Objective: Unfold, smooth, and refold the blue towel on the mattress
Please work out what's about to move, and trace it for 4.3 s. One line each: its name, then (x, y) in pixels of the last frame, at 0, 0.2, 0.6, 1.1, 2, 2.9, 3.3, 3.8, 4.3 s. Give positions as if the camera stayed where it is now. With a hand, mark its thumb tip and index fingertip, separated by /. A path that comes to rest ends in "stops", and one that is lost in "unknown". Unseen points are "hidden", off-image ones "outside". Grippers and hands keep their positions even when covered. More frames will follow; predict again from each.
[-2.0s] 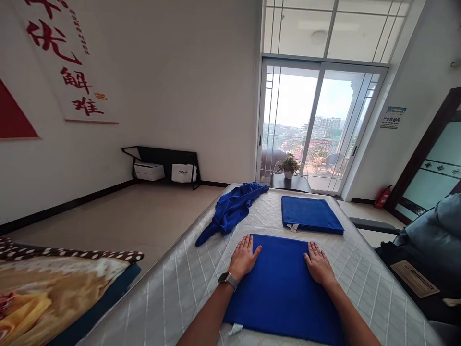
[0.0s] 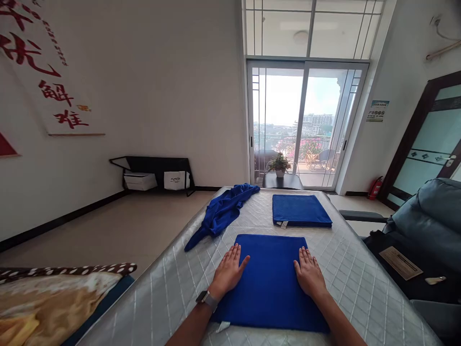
left hand: (247, 261)/(241, 247) (248, 261)/(240, 247) (248, 261)/(238, 248) (247, 258)/(236, 243) (245, 275)/(239, 257) (243, 275)/(238, 256) (310, 303)/(307, 277) (268, 300)/(264, 274) (237, 312)/(232, 281)
right hand: (295, 263)/(300, 250) (295, 263)/(301, 251) (299, 269)/(302, 254) (300, 280)/(303, 264) (300, 281)/(303, 264) (298, 294)/(304, 275) (302, 300)/(302, 277) (300, 296)/(303, 276) (299, 297)/(303, 277)

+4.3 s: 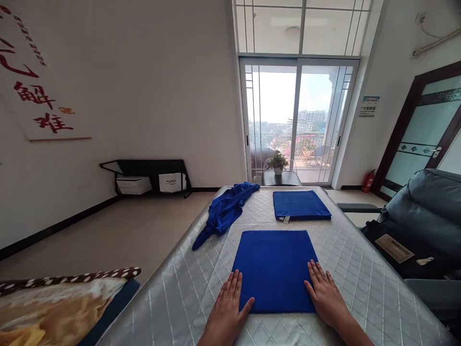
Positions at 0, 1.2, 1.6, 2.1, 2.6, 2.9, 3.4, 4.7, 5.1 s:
left hand: (250, 300)/(243, 273) (304, 260)/(297, 245) (261, 253)/(251, 242) unknown
right hand: (307, 283)/(308, 265) (303, 257)/(303, 245) unknown

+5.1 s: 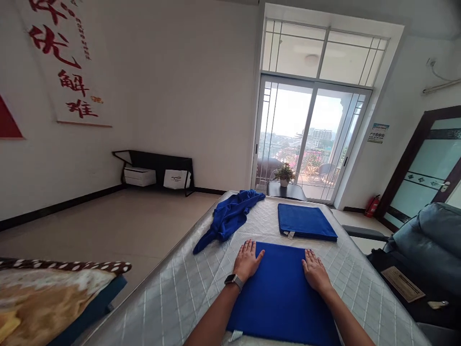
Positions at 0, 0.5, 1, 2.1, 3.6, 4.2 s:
left hand: (263, 251)/(254, 241) (263, 252)/(255, 242) (299, 266)/(294, 252) (260, 263)/(250, 250) (258, 292)/(252, 270) (255, 295)/(247, 272)
right hand: (304, 262)/(306, 252) (305, 272)/(307, 260) (306, 274)/(307, 260) (305, 272)/(308, 260) (306, 288)/(309, 272) (309, 301)/(311, 283)

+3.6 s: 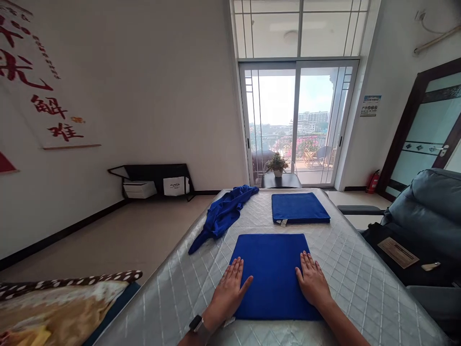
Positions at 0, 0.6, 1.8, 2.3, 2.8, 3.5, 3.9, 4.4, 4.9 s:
left hand: (251, 280)/(245, 261) (247, 283)/(240, 264) (246, 308)/(241, 280) (240, 312)/(234, 284) (240, 311)/(235, 285) (288, 272)/(283, 254) (247, 263)/(238, 250) stops
right hand: (298, 270)/(301, 255) (299, 282)/(303, 265) (303, 298)/(305, 278) (303, 298)/(306, 278) (296, 267)/(299, 253) (298, 267)/(300, 253) (297, 267)/(300, 252) (293, 247)/(297, 236) (293, 245)/(297, 234)

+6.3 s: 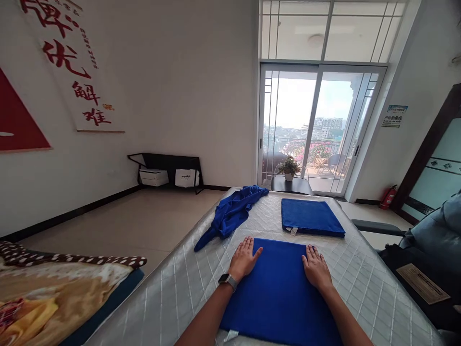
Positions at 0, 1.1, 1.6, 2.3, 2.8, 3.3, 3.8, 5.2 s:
right hand: (304, 258)/(307, 247) (309, 275)/(313, 260) (311, 277)/(311, 262) (309, 275)/(313, 261) (308, 282)/(311, 266) (307, 286)/(311, 269) (308, 286)/(311, 269) (311, 309)/(314, 287)

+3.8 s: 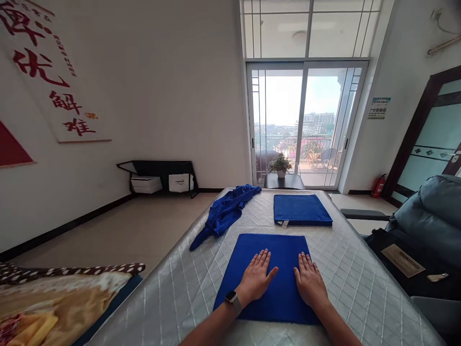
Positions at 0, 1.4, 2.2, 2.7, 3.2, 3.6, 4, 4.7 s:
left hand: (275, 271)/(272, 254) (257, 271)/(251, 253) (249, 290)/(246, 266) (243, 291)/(238, 269) (265, 278)/(260, 259) (295, 264)/(290, 250) (255, 254)/(248, 242) (253, 254)/(245, 242)
right hand: (296, 271)/(299, 256) (298, 289)/(302, 271) (299, 290)/(302, 271) (298, 274)/(301, 258) (294, 260)/(299, 247) (295, 261)/(298, 249) (294, 260)/(298, 248) (292, 246)/(296, 236)

